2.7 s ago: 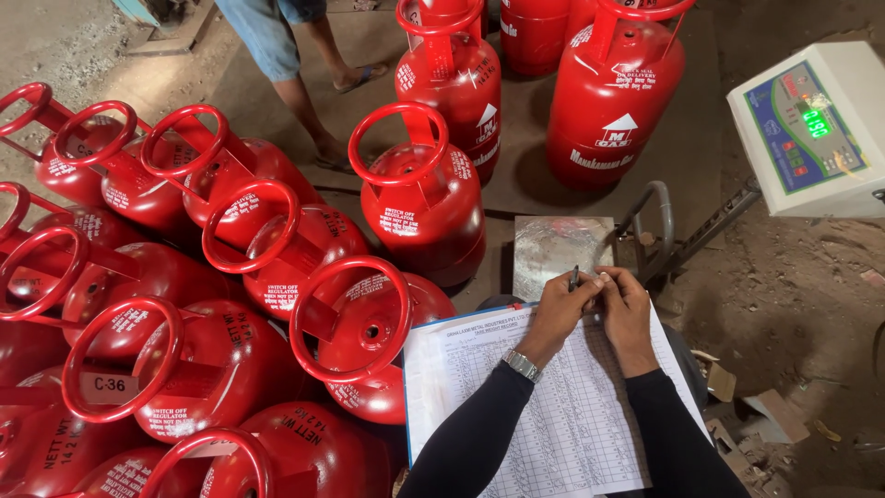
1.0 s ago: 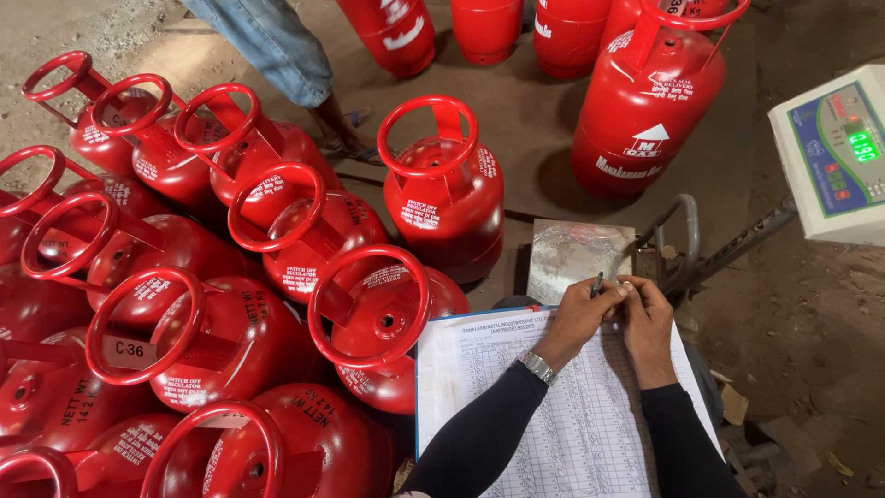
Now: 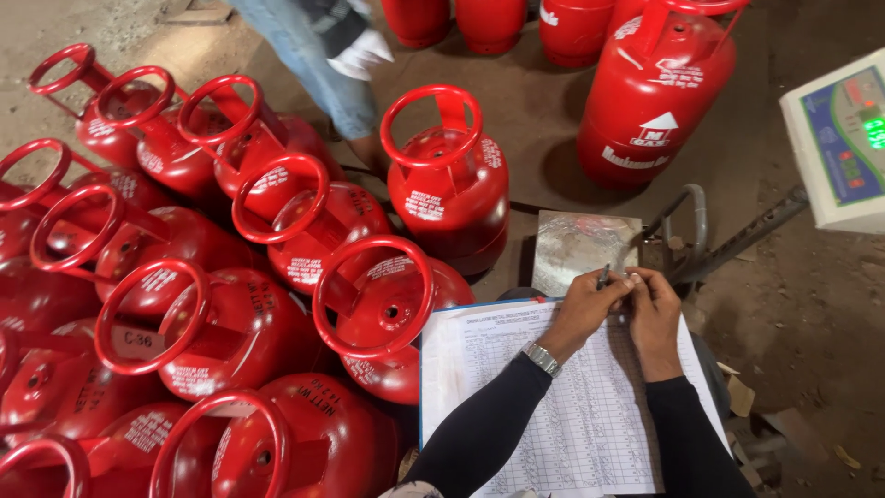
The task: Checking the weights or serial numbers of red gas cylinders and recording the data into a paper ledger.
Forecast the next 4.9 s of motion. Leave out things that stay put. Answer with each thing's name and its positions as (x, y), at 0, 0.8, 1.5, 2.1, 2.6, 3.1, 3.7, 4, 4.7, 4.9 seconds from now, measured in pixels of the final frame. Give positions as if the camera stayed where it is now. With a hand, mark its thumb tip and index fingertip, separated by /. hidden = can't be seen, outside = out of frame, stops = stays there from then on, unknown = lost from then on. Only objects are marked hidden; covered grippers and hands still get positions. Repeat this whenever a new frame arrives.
black pen: (604, 277) (602, 266) (514, 138) (629, 116) (610, 113) (589, 203) (566, 304) (556, 303) (564, 315) (566, 313)
small white chalk piece: hidden (630, 326) (624, 323) hidden hidden hidden (639, 303) (655, 310) (677, 170) (670, 171)
red gas cylinder: (448, 188) (448, 188) (568, 162) (618, 174) (637, 177) (611, 174) stops
left hand: (631, 281)/(630, 292) (622, 271)/(624, 274) (534, 124)/(540, 120) (647, 118)/(632, 116) (639, 115)/(625, 122) (606, 123)/(611, 107) (596, 308)/(590, 317) (574, 302)/(583, 317) (588, 319)/(586, 336) (589, 320)/(589, 336)
right hand: (635, 276)/(625, 272) (650, 310)/(642, 300) (641, 306)/(629, 300) (643, 301)/(632, 295) (647, 303)/(633, 298) (640, 305)/(635, 294) (645, 309)/(639, 293) (664, 304)/(662, 284) (686, 171)/(687, 167) (669, 184)/(671, 182)

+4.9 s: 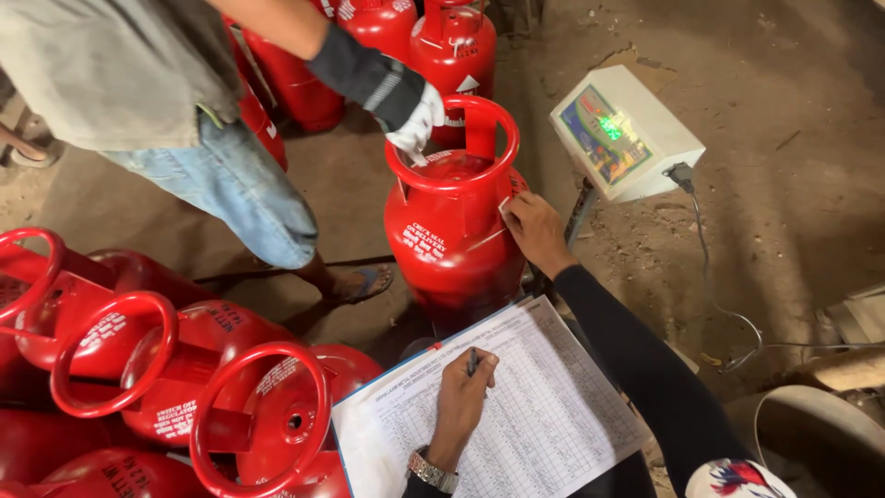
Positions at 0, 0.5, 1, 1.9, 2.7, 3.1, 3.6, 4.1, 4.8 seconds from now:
black pen: (472, 361) (454, 354) (491, 426) (541, 480) outside outside outside outside (561, 432)
paper ledger in blue folder: (491, 412) (491, 412) (491, 412) (486, 388) (479, 386) (485, 394) (486, 394) (476, 399) (484, 399)
small white chalk piece: (503, 205) (497, 274) hidden hidden hidden hidden hidden hidden hidden
left hand: (493, 359)/(498, 374) (468, 348)/(490, 350) (456, 384)/(493, 386) (456, 389)/(453, 368) (386, 425)/(366, 390) (387, 428)/(367, 393) (386, 427)/(368, 394) (391, 432)/(356, 396) (446, 225)/(421, 182)
right hand: (507, 216)/(508, 213) (497, 282)/(497, 275) (489, 428)/(483, 418) (524, 466)/(507, 436) outside outside outside outside (534, 419)/(538, 427)

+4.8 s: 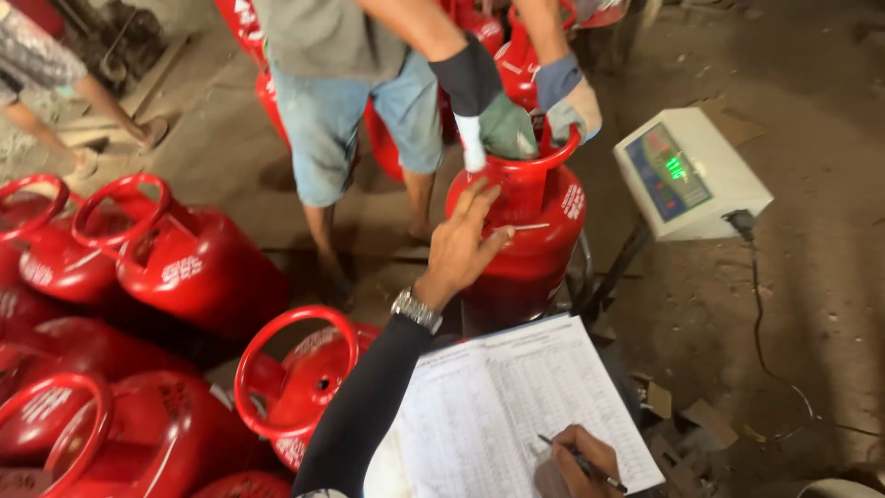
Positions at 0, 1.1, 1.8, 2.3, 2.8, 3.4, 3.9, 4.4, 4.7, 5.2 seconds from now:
black pen: (586, 465) (584, 453) (492, 367) (511, 380) (513, 381) (483, 365) (556, 415) (602, 404) (628, 398) (587, 365)
paper ledger in blue folder: (509, 418) (509, 418) (509, 418) (509, 418) (509, 418) (509, 418) (509, 418) (491, 361) (499, 387) (515, 365)
small white chalk piece: hidden hidden (563, 372) (583, 219) (564, 200) (507, 335) hidden hidden hidden hidden
left hand: (508, 231)/(492, 187) (489, 281)/(493, 286) (513, 365)/(525, 355) (526, 374)/(531, 380) (526, 375)/(528, 378) (484, 351)/(506, 340) (473, 382)/(481, 378) (422, 388)/(413, 365) (422, 391)/(416, 368) (538, 349)/(541, 329)
right hand: (560, 445)/(562, 453) (555, 436)/(555, 440) (559, 378)/(561, 364) (579, 219)/(581, 213) (569, 209)/(569, 206) (511, 347)/(509, 338) (536, 414)/(545, 406) unknown

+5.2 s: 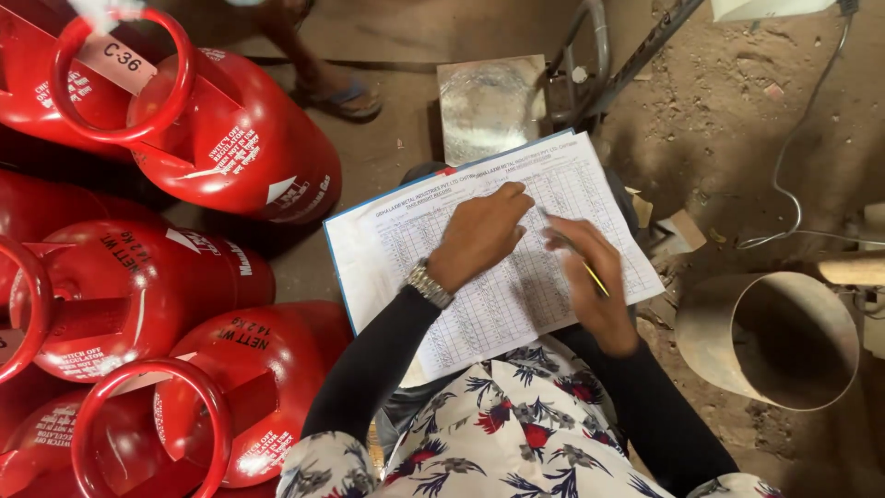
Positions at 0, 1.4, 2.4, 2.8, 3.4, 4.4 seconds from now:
black pen: (581, 259) (574, 256) (567, 268) (564, 262) (535, 270) (491, 225)
paper ledger in blue folder: (494, 256) (504, 276) stops
red gas cylinder: (228, 138) (228, 138) (507, 54) (502, 48) (496, 41) (496, 41)
left hand: (519, 230)/(526, 205) (528, 220)/(530, 187) outside outside (514, 220)/(535, 227) (508, 221)/(510, 229)
right hand: (571, 255)/(555, 220) (562, 245)/(563, 256) (548, 260)/(550, 268) (545, 256)/(547, 265) (532, 263)/(537, 235) (553, 14)/(554, 8)

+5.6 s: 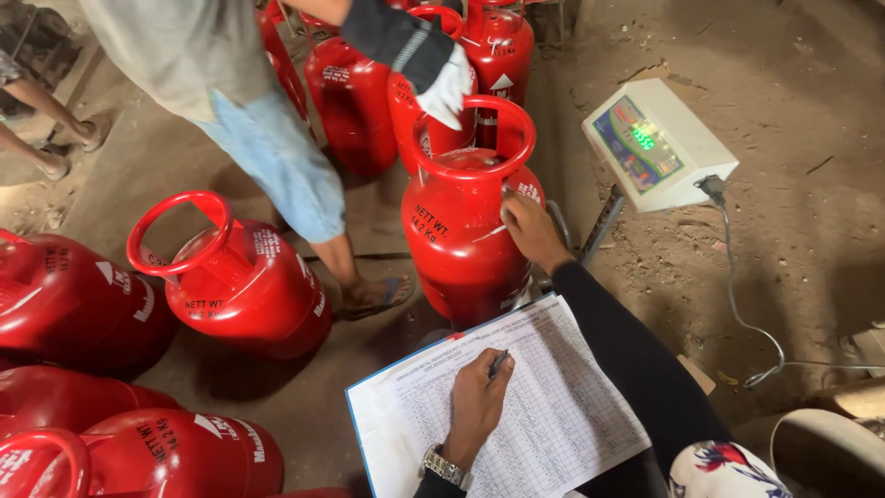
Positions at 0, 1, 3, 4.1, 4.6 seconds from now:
black pen: (498, 364) (496, 369) hidden (561, 474) (648, 395)
paper ledger in blue folder: (498, 408) (498, 408) (498, 408) (504, 356) (496, 369)
left hand: (510, 359)/(508, 370) (512, 366)/(507, 371) (473, 378)/(485, 365) (426, 380)/(420, 362) (403, 391)/(396, 373)
right hand: (505, 216)/(507, 211) (508, 192)/(501, 176) unknown

